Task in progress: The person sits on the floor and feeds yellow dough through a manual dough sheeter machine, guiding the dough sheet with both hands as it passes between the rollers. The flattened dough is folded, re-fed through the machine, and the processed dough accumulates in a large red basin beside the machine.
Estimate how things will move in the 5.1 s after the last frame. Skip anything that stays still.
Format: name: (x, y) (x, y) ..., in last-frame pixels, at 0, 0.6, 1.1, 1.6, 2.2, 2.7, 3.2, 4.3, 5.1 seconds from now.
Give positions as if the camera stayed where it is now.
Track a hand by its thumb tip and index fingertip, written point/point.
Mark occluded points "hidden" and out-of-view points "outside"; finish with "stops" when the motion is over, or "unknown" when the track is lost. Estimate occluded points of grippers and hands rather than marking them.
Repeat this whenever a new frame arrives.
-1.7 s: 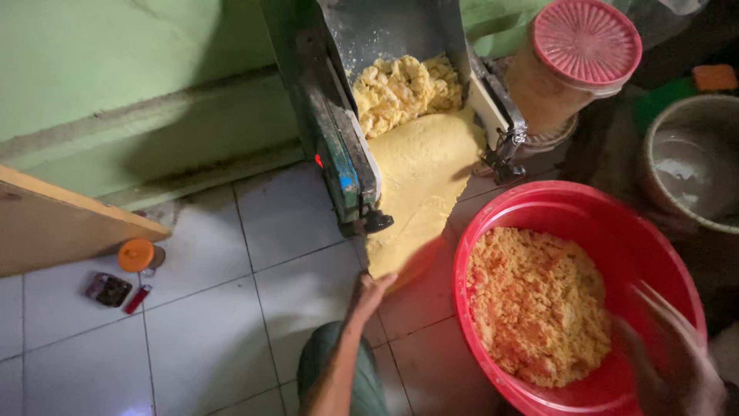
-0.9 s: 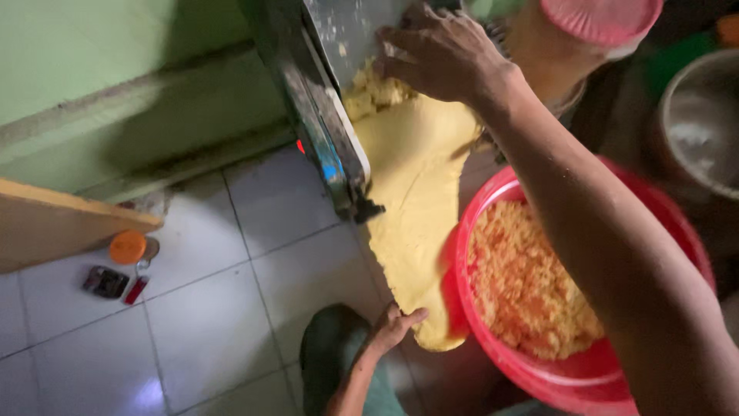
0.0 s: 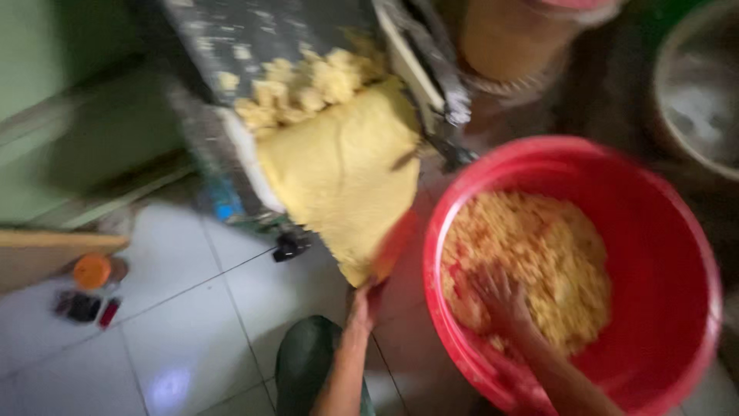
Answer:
yellow dough sheet: (346, 173) (370, 173) (376, 161) (377, 171) (373, 178) (369, 174) (365, 161) (355, 167) (374, 193)
small handful of crumbly yellow dough: (491, 310) (502, 325) (519, 269) (256, 52) (268, 41) (281, 36) (256, 41) (269, 36) (248, 53)
left hand: (374, 271)/(380, 259) (387, 275)/(376, 262) (394, 268)/(392, 250) (399, 267)/(394, 242) (397, 257)/(399, 233) (393, 248)/(391, 221) (387, 219)/(383, 195) (418, 322)/(414, 295) (360, 216)/(346, 200)
right hand: (478, 336)/(469, 270) (491, 326)/(466, 297) (518, 264)/(489, 223) (270, 80)/(216, 18) (351, 59)/(315, 70) (359, 53)/(336, 57) (349, 51)/(301, 74) (366, 72)/(330, 83) (443, 316)/(422, 293)

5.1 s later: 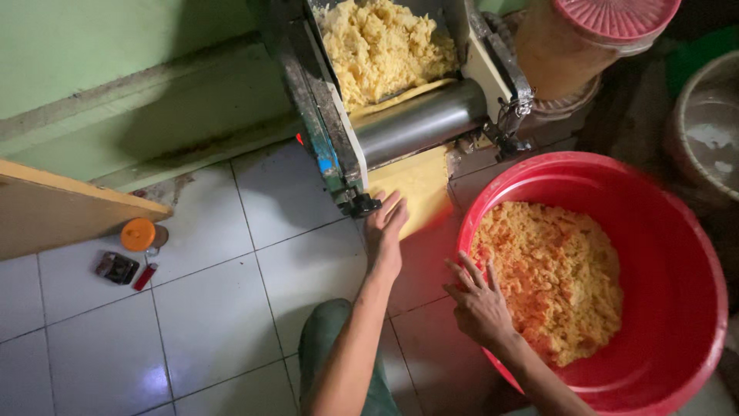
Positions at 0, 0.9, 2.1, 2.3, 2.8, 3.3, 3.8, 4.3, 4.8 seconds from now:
yellow dough sheet: (413, 188) (414, 210) (412, 168) (419, 170) (406, 166) stops
large red plastic basin: (591, 284) (591, 284) (591, 284) (591, 284) (591, 284) (591, 284) (591, 284) (607, 280) (579, 286)
small handful of crumbly yellow dough: (381, 49) (381, 49) (381, 49) (381, 49) (381, 49) (357, 60) (368, 75) stops
large clump of crumbly yellow dough: hidden hidden hidden hidden hidden hidden hidden (542, 336) (519, 315)
left hand: (400, 207)/(386, 192) (390, 220)/(373, 219) (376, 120)/(374, 99) (383, 110)/(374, 86) (426, 311)/(430, 307) (397, 336)/(400, 330) (459, 338)/(461, 328) (543, 369)/(528, 368) (511, 287)/(512, 270)
right hand: (463, 309)/(444, 287) (436, 202)/(447, 183) (434, 84)/(416, 80) (447, 92)/(434, 76) (378, 34)/outside (376, 85)/(356, 37) (576, 315)/(593, 300) (564, 310)/(614, 324) (573, 305)/(534, 316)

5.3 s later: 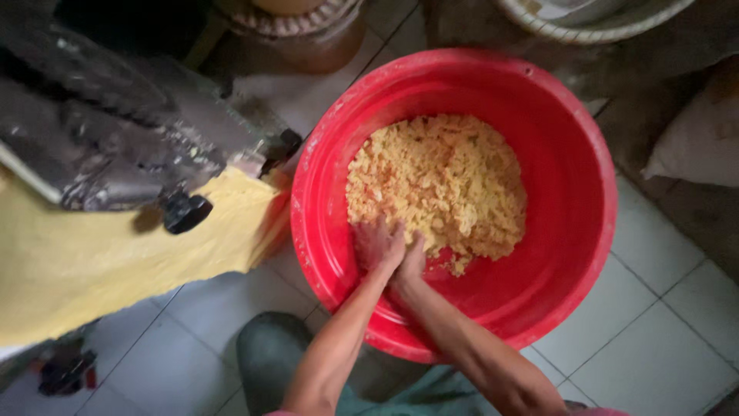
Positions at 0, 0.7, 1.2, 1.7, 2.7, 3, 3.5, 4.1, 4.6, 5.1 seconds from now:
yellow dough sheet: (115, 254) (115, 254) (115, 254) (115, 254) (115, 254) (115, 254) (124, 217) (130, 224) (181, 250) (79, 364)
large red plastic basin: (454, 206) (454, 206) (454, 206) (454, 206) (454, 206) (454, 206) (494, 169) (535, 145) stops
large clump of crumbly yellow dough: (398, 231) (382, 275) outside outside outside outside stops
left hand: (402, 221)/(379, 213) (392, 236)/(360, 206) outside outside (283, 290)/(273, 284) (243, 254)/(237, 247) (216, 220)/(229, 217) (235, 229)/(247, 221) (290, 270)/(304, 252) (265, 277)/(276, 252)
right hand: (423, 223)/(403, 226) (430, 225)/(403, 202) outside outside outside (220, 248)/(209, 229) (338, 279)/(345, 271) (282, 185)/(281, 182) (280, 257)/(263, 241) outside

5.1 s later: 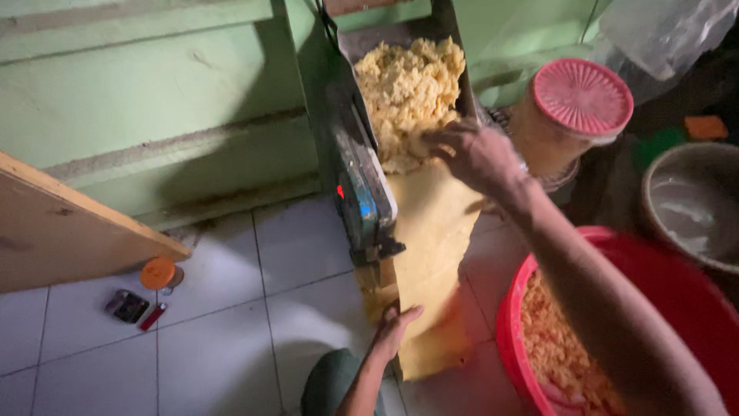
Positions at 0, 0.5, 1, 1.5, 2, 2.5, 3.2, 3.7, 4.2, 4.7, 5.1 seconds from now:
yellow dough sheet: (430, 254) (434, 261) (425, 265) (436, 257) (424, 258) (419, 250) (426, 254) (429, 246) (426, 244) (417, 252) (424, 239)
large clump of crumbly yellow dough: (408, 98) (407, 99) (409, 91) (409, 99) (411, 95) (411, 100) (411, 97) (411, 99) (409, 95) (411, 88) (410, 119)
left hand: (420, 309)/(426, 300) (424, 312)/(425, 303) (428, 329)/(433, 318) (424, 319)/(424, 310) (425, 322)/(428, 317) (427, 323)/(420, 322) (432, 336)/(432, 324) (436, 354)/(438, 343) (426, 355)/(427, 331) (427, 355)/(420, 327) (428, 350)/(425, 325)
right hand: (432, 153)/(420, 144) (431, 157)/(427, 161) (392, 156)/(389, 154) (460, 147)/(447, 150) (415, 156)/(402, 146) (450, 137)/(432, 139) (418, 157)/(410, 152) (441, 131)/(447, 130) (417, 153)/(402, 135) (405, 161)/(395, 142) (396, 82)/(384, 75)

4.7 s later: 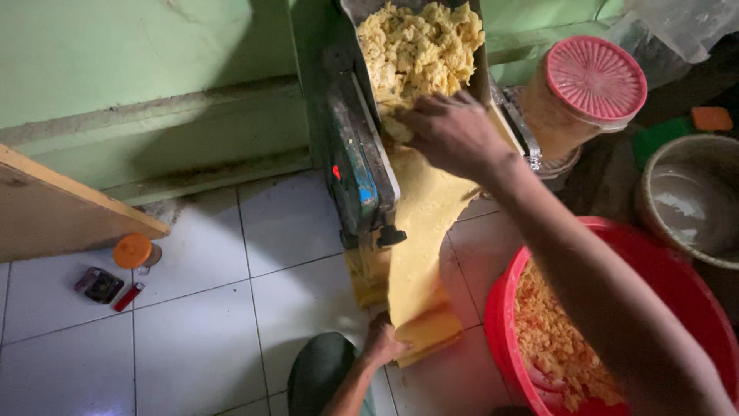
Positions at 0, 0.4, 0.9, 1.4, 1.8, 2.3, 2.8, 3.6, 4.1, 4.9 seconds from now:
yellow dough sheet: (420, 243) (430, 234) (434, 236) (432, 234) (416, 242) (420, 236) (415, 247) (431, 235) (430, 226) (421, 240)
large clump of crumbly yellow dough: (418, 55) (413, 92) (424, 73) (429, 83) (432, 67) (427, 74) (434, 70) (422, 87) (427, 86) (434, 71)
left hand: (416, 340)/(410, 312) (418, 335)/(415, 310) (427, 350)/(428, 332) (418, 348)/(425, 331) (414, 323)/(402, 294) (421, 326)/(424, 319) (431, 329)/(434, 317) (434, 341)/(440, 315) (431, 329)/(435, 305) (426, 319)/(426, 300)
right hand: (406, 139)/(397, 117) (400, 48)/(387, 39) (418, 115)/(409, 104) (469, 126)/(458, 119) (397, 133)/(391, 137) (447, 131)/(433, 127) (388, 137)/(384, 126) (442, 100)/(433, 85) (463, 106)/(449, 94) (402, 143)/(390, 135)

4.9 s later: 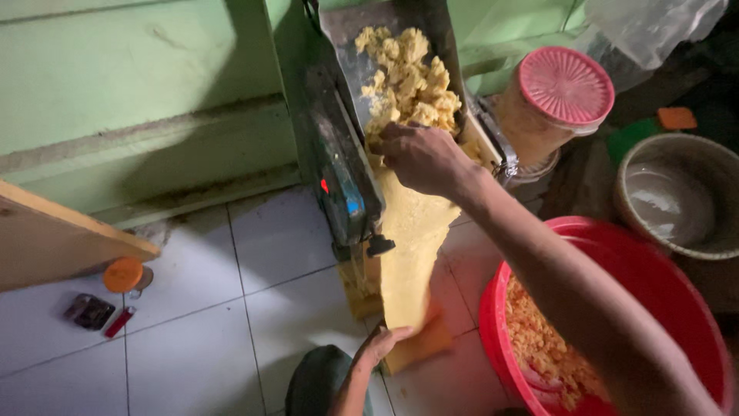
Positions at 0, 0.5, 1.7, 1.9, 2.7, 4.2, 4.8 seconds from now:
yellow dough sheet: (410, 248) (416, 228) (418, 244) (415, 237) (416, 246) (415, 243) (417, 232)
large clump of crumbly yellow dough: (410, 87) (406, 109) (394, 127) (397, 130) (385, 138) (383, 145) (379, 153)
left hand: (419, 326)/(419, 307) (423, 335)/(426, 315) (417, 339)/(412, 322) (424, 350)/(425, 332) (421, 341)/(418, 328) (411, 336)/(410, 327) (404, 310)/(399, 299)
right hand: (385, 156)/(372, 149) (382, 45)/(386, 7) (435, 142)/(427, 134) (427, 131)/(413, 125) (400, 121)/(394, 115) (398, 138)/(389, 137) (367, 144)/(360, 137)

